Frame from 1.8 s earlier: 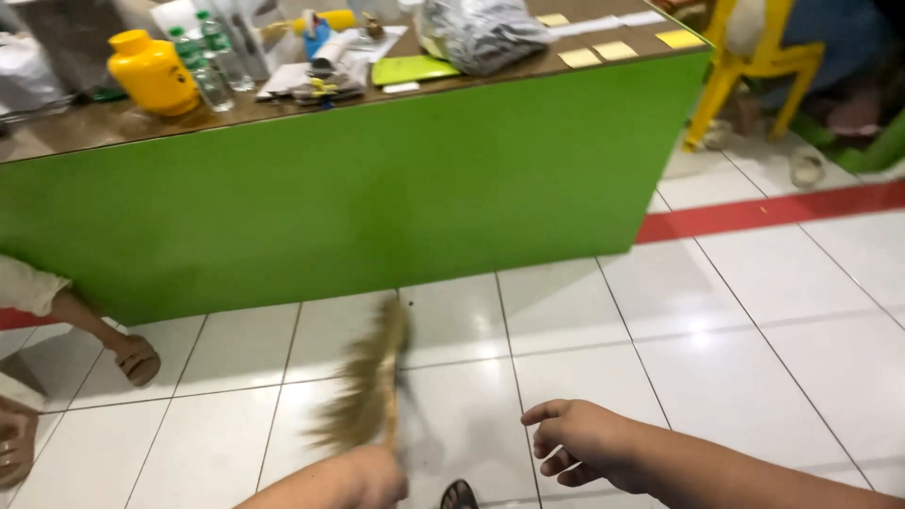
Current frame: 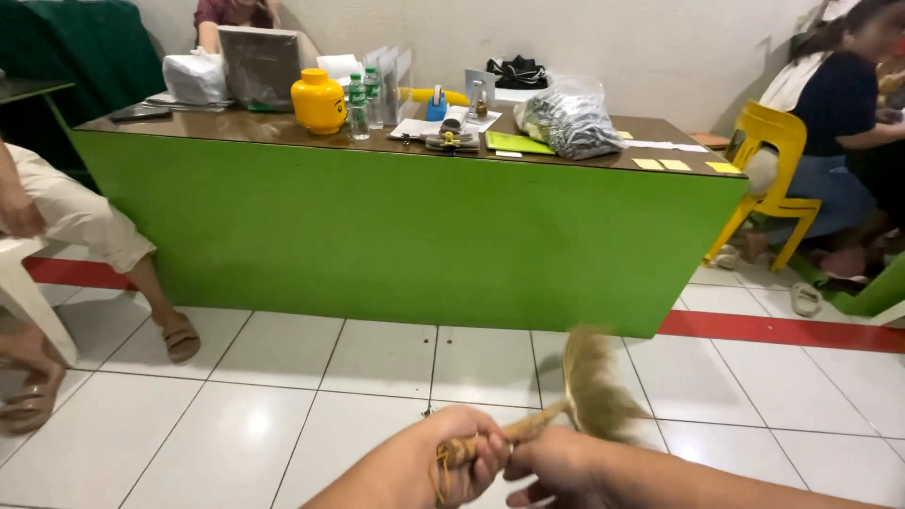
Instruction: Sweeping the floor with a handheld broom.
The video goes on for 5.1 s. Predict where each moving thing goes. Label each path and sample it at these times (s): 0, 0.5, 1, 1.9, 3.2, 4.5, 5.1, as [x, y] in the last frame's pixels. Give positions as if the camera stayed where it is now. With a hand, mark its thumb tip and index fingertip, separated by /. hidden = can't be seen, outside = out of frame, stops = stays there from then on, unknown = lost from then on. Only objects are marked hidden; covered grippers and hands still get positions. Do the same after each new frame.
straw broom with wooden handle: [573, 403] [480, 394] [402, 387] hidden [476, 337] [626, 308] [857, 331]
right hand: [509, 455]/[502, 457] [528, 475]/[512, 468] [591, 437]/[568, 431] [744, 413]/[720, 405] [689, 366]/[673, 365] [851, 369]/[830, 372] [830, 339]/[816, 357]

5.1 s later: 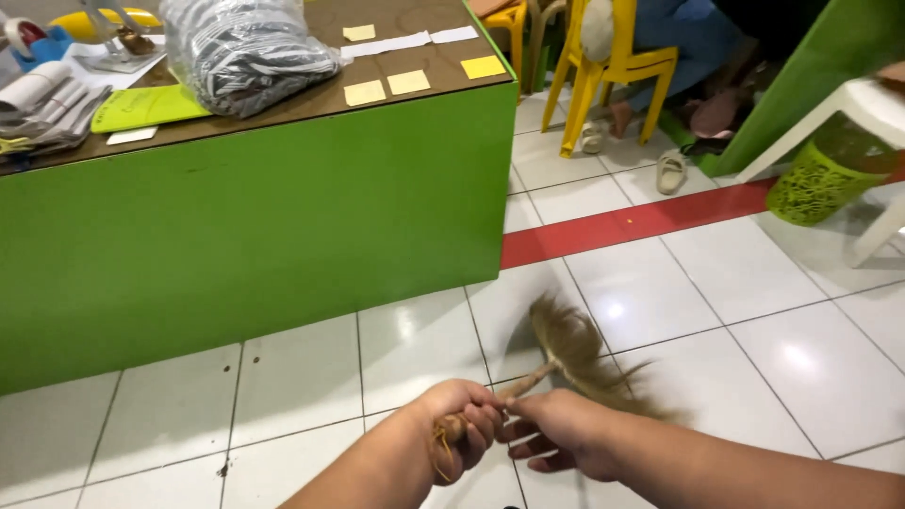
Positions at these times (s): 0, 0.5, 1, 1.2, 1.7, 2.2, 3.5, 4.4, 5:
straw broom with wooden handle: [554, 365] [162, 467] [378, 463] [526, 442] outside [503, 358] [621, 360] [312, 446] [533, 435]
left hand: [498, 399]/[484, 404] outside outside outside outside outside [560, 397]/[565, 409] [411, 464]/[412, 465] [480, 498]/outside
right hand: [508, 398]/[500, 421] outside [365, 490]/outside [473, 479]/[469, 478] outside [628, 467]/[631, 474] [637, 440]/[620, 460] [443, 502]/outside [497, 478]/[497, 495]

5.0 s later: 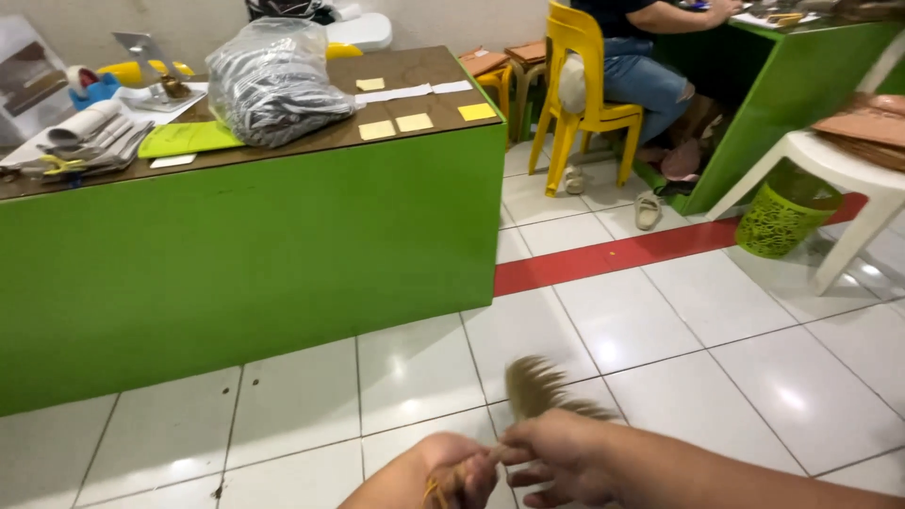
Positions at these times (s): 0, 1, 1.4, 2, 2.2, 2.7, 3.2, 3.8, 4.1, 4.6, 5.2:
straw broom with wooden handle: [534, 400] [414, 390] outside [338, 421] [489, 370] [531, 445] [528, 444] [522, 442] outside outside outside
left hand: [489, 459]/[481, 469] [350, 426]/[326, 442] outside outside [475, 480]/[466, 490] [459, 504]/[460, 508] unknown
right hand: [504, 432]/[505, 447] [372, 426]/[353, 450] outside [422, 484]/[417, 491] [478, 445]/[474, 461] [545, 467]/[533, 473] [524, 443]/[520, 449] [460, 456]/[458, 471] outside outside outside

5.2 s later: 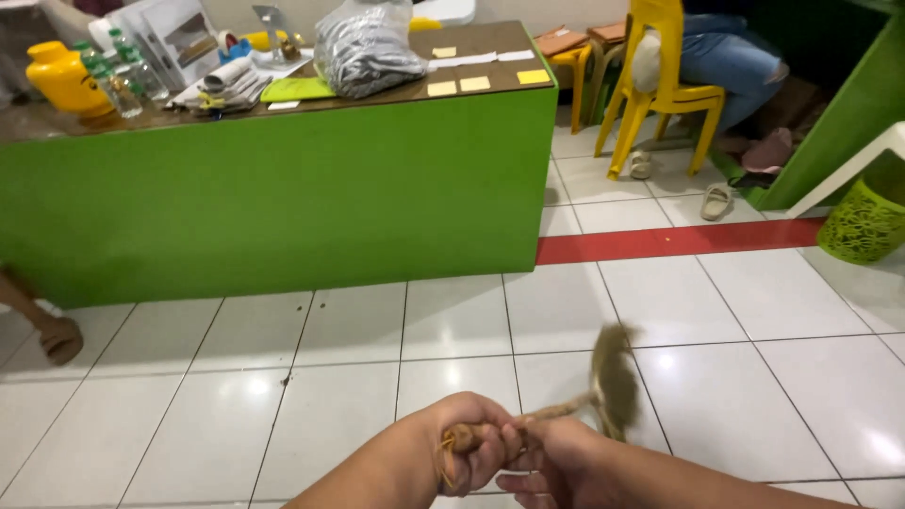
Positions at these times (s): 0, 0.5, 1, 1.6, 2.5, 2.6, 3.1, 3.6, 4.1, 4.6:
straw broom with wooden handle: [587, 400] [300, 491] [488, 448] [705, 398] [729, 268] [756, 263] [562, 286] [814, 162] [746, 220] [745, 152]
left hand: [513, 428]/[504, 431] outside unknown
right hand: [521, 421]/[504, 447] [402, 485]/[401, 492] [421, 473]/[418, 483] [689, 432]/[692, 430] [793, 344]/[777, 350] [789, 339]/[782, 344] [690, 318]/[705, 318] [893, 192]/[900, 198] [817, 238]/[826, 238] [883, 165]/[852, 174]

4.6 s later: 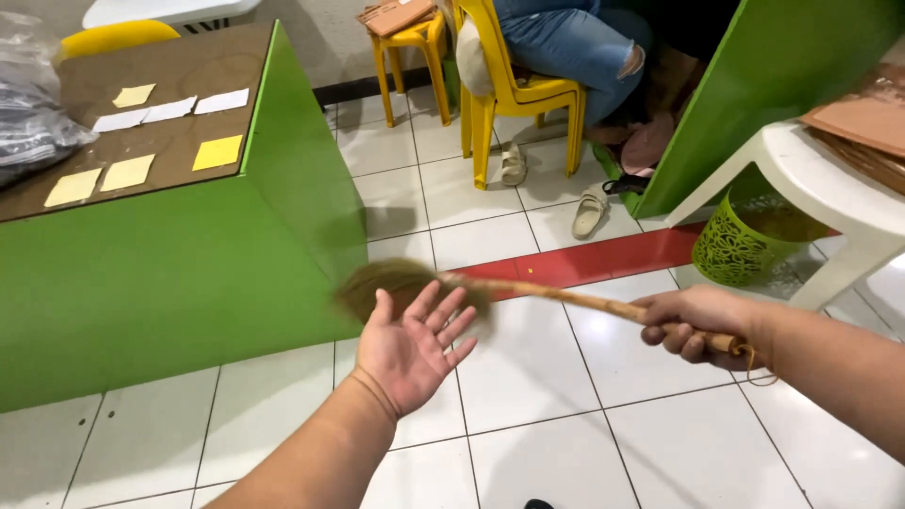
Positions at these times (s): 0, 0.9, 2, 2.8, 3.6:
straw broom with wooden handle: [481, 286] outside outside outside outside
left hand: [381, 289]/[441, 281] [313, 503]/outside outside outside outside
right hand: [645, 326]/[622, 316] outside outside outside outside

